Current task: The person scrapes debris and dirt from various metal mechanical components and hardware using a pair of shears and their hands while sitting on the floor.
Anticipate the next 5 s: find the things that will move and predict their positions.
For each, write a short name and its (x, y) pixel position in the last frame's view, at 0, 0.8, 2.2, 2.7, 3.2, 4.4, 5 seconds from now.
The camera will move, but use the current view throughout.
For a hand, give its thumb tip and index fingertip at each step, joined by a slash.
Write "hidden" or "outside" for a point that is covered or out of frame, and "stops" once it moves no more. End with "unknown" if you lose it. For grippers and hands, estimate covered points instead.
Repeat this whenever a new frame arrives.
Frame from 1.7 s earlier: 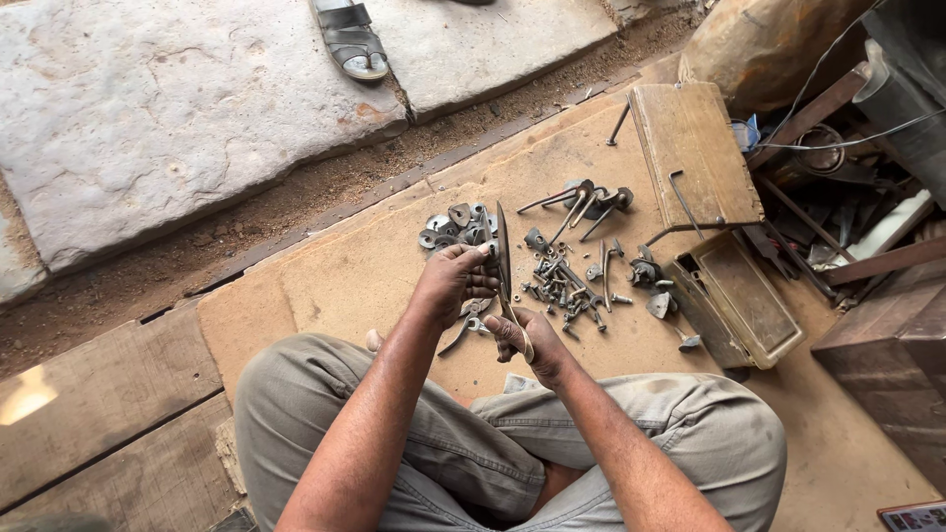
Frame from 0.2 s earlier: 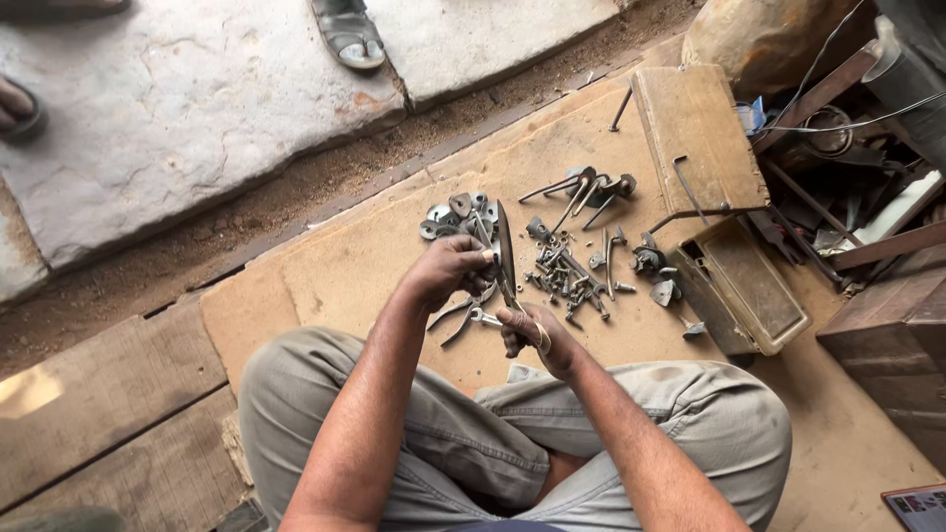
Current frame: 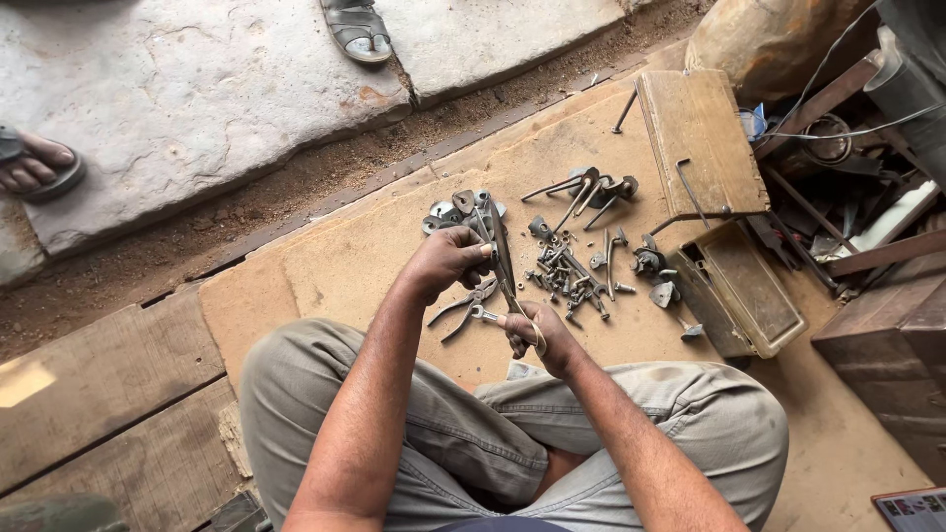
metal shears with brass handles: (506, 276) (515, 275) (519, 283) (510, 277) (524, 276) stops
small metal bracket with bolt: (488, 256) (502, 253) (502, 263) (492, 247) (506, 256) (509, 253) (514, 259)
left hand: (489, 246)/(488, 254) (503, 241)/(508, 256) (505, 253)/(499, 262) (493, 235)/(487, 250) (509, 244)/(510, 257) (516, 253)/(506, 241) (521, 262)/(519, 246)

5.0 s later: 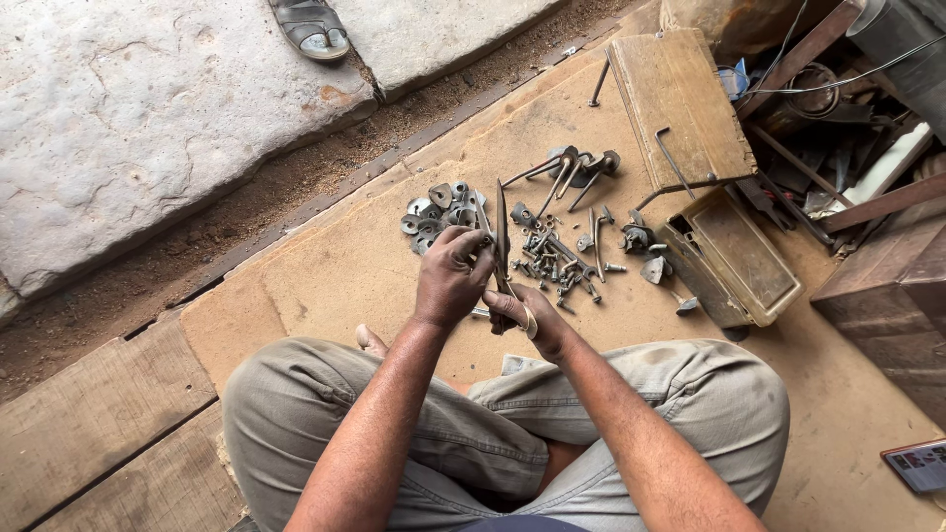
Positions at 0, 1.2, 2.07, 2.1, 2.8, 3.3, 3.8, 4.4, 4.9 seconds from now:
small metal bracket with bolt: (483, 248) (476, 248) (467, 241) (467, 241) (473, 245) (464, 244) (470, 243) (474, 253) (465, 244)
left hand: (491, 250)/(487, 235) (480, 249)/(476, 246) (471, 246)/(471, 232) (472, 244)/(471, 230) (479, 252)/(475, 247) (470, 248)/(468, 235) (473, 244)/(472, 242) (477, 259)/(470, 261) (469, 249)/(467, 246)

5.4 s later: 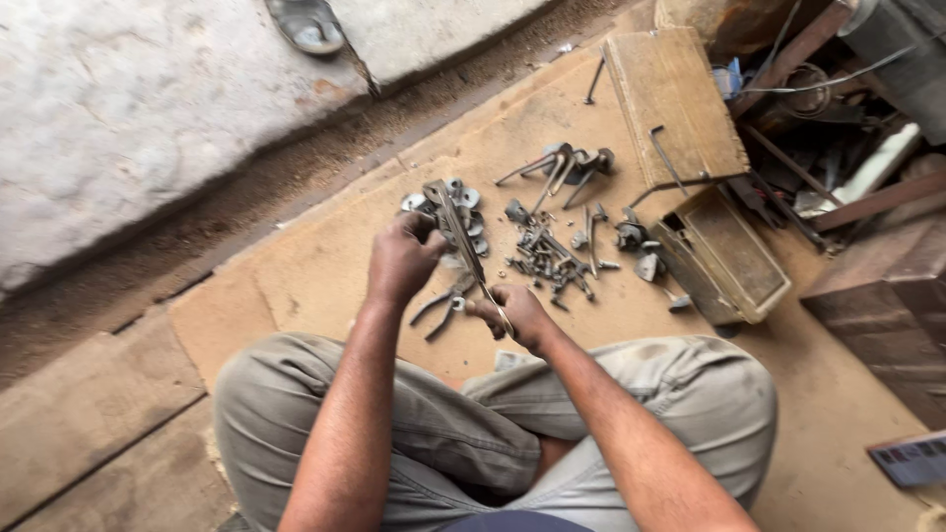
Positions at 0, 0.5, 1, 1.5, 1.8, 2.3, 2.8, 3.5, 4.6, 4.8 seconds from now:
metal shears with brass handles: (471, 260) (584, 230) (762, 216) (831, 207) (738, 210) (645, 256) (605, 268) (585, 272) stops
small metal bracket with bolt: (439, 231) (491, 269) (540, 280) (679, 289) (603, 266) (551, 268) (453, 255) (440, 243) (455, 252) (457, 255)
L-shaped metal rod: (667, 160) (667, 160) (667, 160) (667, 160) (667, 160) (667, 160) (667, 160) (641, 170) (487, 225) (480, 227)
left hand: (442, 233)/(438, 225) (496, 277)/(486, 275) (545, 282)/(529, 270) (686, 299)/(678, 290) (595, 263)/(598, 251) (543, 265)/(547, 251) (453, 248)/(456, 243) (444, 246)/(446, 238) (462, 262)/(464, 250) (464, 263)/(465, 252)
right hand: (468, 306)/(488, 317) (565, 262)/(595, 276) (686, 246)/(701, 259) (714, 236)/(724, 256) (655, 251)/(679, 266) (598, 286)/(622, 286) (606, 306)/(617, 296) (641, 216)/(644, 226) (492, 220)/(486, 215) (486, 223)/(479, 218)

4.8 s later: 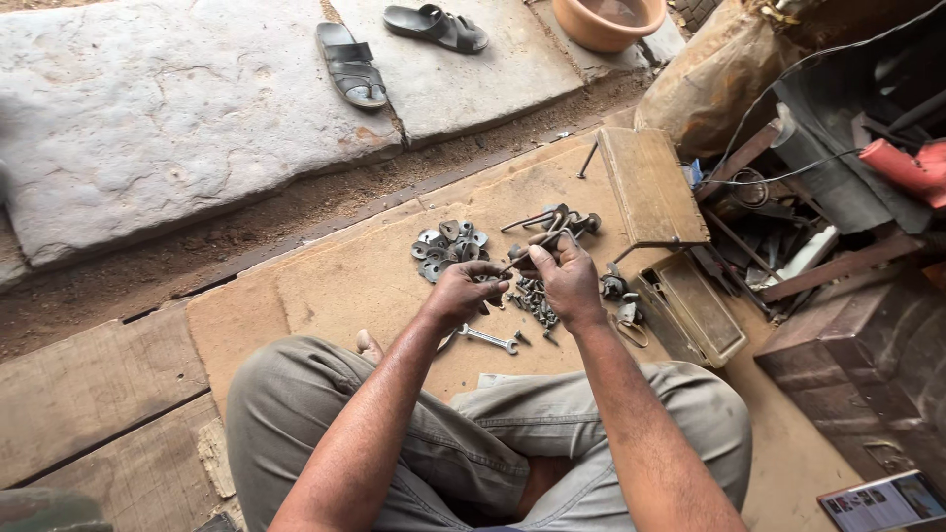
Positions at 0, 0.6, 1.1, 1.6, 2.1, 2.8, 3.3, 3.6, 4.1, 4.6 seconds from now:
left hand: (506, 283)/(506, 275) (503, 285)/(501, 278) (501, 286)/(500, 278) (489, 284)/(492, 273) (500, 286)/(498, 282) (499, 283)/(496, 291) (497, 282)/(494, 289) (496, 283)/(494, 290) (499, 275)/(500, 278) (506, 283)/(504, 280)
right hand: (535, 247)/(529, 243) (540, 248)/(534, 248) (540, 248)/(535, 247) (521, 258)/(518, 254) (559, 237)/(555, 215) (558, 230)/(546, 221) (567, 231)/(551, 236) (549, 244)/(543, 226) (534, 239)/(532, 237) (537, 238)/(536, 235)

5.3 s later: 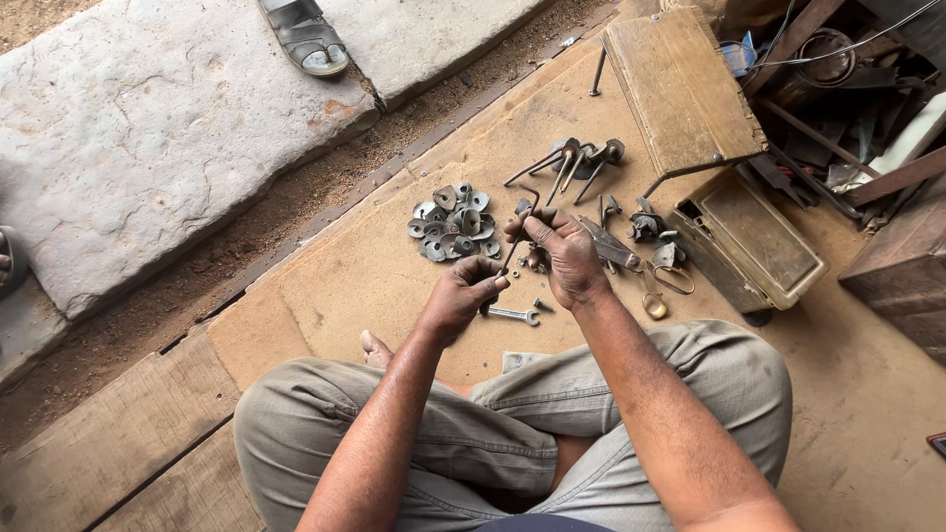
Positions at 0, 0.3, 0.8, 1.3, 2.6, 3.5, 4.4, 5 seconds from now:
right hand: (531, 221)/(524, 220) (528, 222)/(528, 221) (527, 221)/(530, 219) (533, 218)/(530, 214) (541, 212)/(537, 205) (529, 221)/(518, 217) (533, 221)/(519, 216) (526, 223)/(528, 219)

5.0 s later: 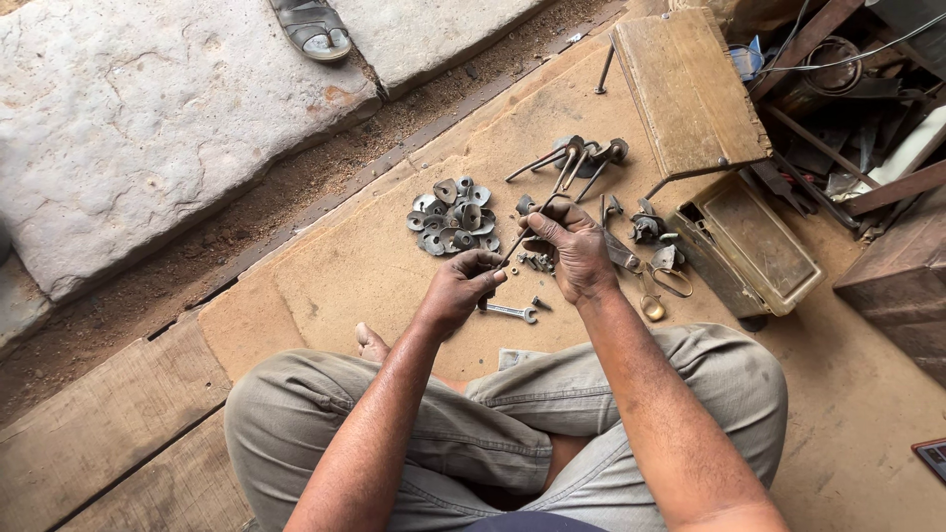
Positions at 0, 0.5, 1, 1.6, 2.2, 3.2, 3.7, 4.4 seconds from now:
right hand: (536, 218)/(537, 214) (535, 217)/(537, 205) (534, 223)/(533, 202) (549, 211)/(536, 195) (566, 199)/(550, 207) (535, 223)/(533, 217) (540, 217)/(532, 215) (541, 220)/(542, 197)

